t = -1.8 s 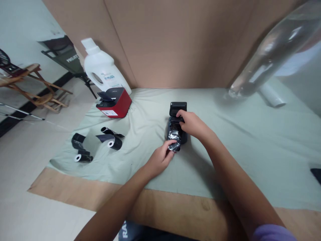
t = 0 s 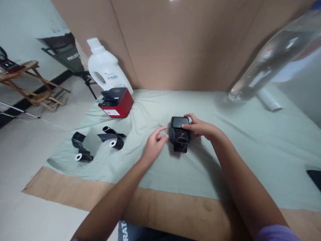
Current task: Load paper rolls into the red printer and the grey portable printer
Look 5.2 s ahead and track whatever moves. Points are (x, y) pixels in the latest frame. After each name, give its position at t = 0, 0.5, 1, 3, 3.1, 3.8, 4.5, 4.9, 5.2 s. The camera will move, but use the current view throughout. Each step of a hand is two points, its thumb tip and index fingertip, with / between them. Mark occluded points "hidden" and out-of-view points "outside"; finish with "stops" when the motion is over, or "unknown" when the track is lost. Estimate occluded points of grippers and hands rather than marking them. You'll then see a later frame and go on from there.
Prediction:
grey portable printer: (180, 131) (179, 129) (179, 127) (262, 122) stops
red printer: (116, 103) (116, 103) (116, 103) (123, 99) (142, 101) (181, 130) (179, 131) (179, 132) (180, 134)
left hand: (169, 136)/(170, 128) (174, 125)/(173, 117) (167, 124)/(169, 116) (116, 101)/(117, 97) (134, 105)/(135, 99) (166, 138)/(164, 127) (170, 145)/(167, 132) (169, 146)/(169, 136) (170, 145)/(169, 135)
right hand: (181, 126)/(183, 118) (187, 127)/(184, 118) (166, 131)/(176, 116) (128, 112)/(137, 91) (142, 117)/(151, 95) (176, 150)/(192, 125) (176, 149)/(193, 123) (176, 149)/(196, 123) (177, 149)/(197, 122)

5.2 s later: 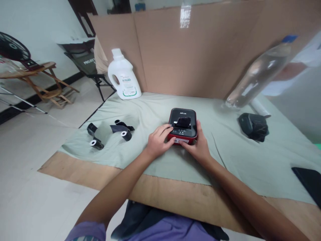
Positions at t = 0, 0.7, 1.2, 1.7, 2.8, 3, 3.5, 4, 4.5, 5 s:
left hand: (173, 137)/(173, 129) (172, 133)/(174, 131) (169, 129)/(173, 130) (168, 129)/(172, 131) (167, 130)/(172, 130) (168, 128)/(170, 131) (174, 137)/(174, 125) (172, 126)/(176, 116) (177, 103)/(179, 99) (181, 125)/(185, 124)
right hand: (179, 142)/(197, 119) (181, 141)/(189, 126) (181, 141)/(189, 126) (181, 141)/(189, 127) (181, 140)/(189, 124) (181, 140)/(189, 124) (181, 140)/(190, 122) (183, 141)/(189, 124) (186, 141)/(191, 124) (200, 135)/(198, 123)

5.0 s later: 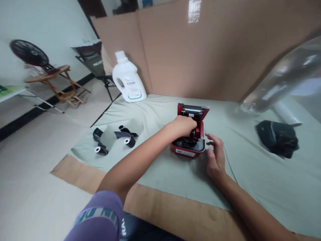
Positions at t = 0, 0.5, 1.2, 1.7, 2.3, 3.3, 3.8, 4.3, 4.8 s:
black paper roll: (191, 134) (154, 135) (108, 137) (111, 144) stops
black paper roll: (101, 150) (101, 150) (101, 150) (94, 150) (148, 126) (188, 131) (189, 126) (186, 134) (187, 140)
right hand: (207, 149)/(206, 136) (210, 143)/(209, 134) (206, 143)/(204, 138) (206, 143)/(204, 138) (204, 141)/(199, 140) (189, 131)/(187, 115) (191, 128)/(189, 120) (192, 131)/(185, 131) (193, 129)/(189, 131)

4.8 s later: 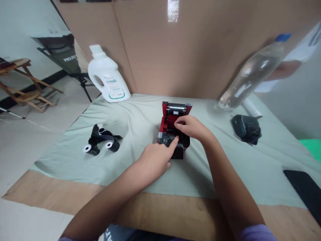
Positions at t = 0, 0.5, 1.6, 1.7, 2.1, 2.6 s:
left hand: (166, 160)/(176, 138) (157, 155)/(172, 146) (163, 149)/(165, 130) (163, 149)/(165, 130) (163, 149)/(163, 129) (163, 149)/(159, 128)
right hand: (179, 125)/(176, 128) (186, 108)/(187, 109) (187, 133)/(186, 121) stops

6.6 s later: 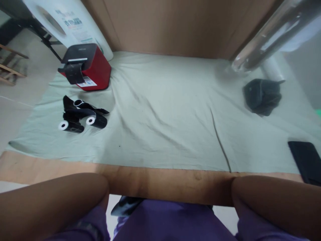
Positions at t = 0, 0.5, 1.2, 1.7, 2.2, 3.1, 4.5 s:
grey portable printer: (262, 96) (262, 96) (250, 92) (172, 105) (173, 112) (175, 116) (175, 120)

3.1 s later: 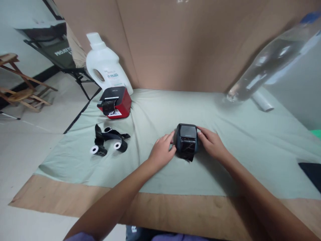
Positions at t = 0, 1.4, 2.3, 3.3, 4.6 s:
left hand: (173, 145)/(176, 133) (171, 149)/(177, 136) (169, 150)/(177, 137) (176, 142)/(180, 131) (187, 134)/(187, 131)
right hand: (200, 132)/(195, 126) (198, 139)/(194, 129) stops

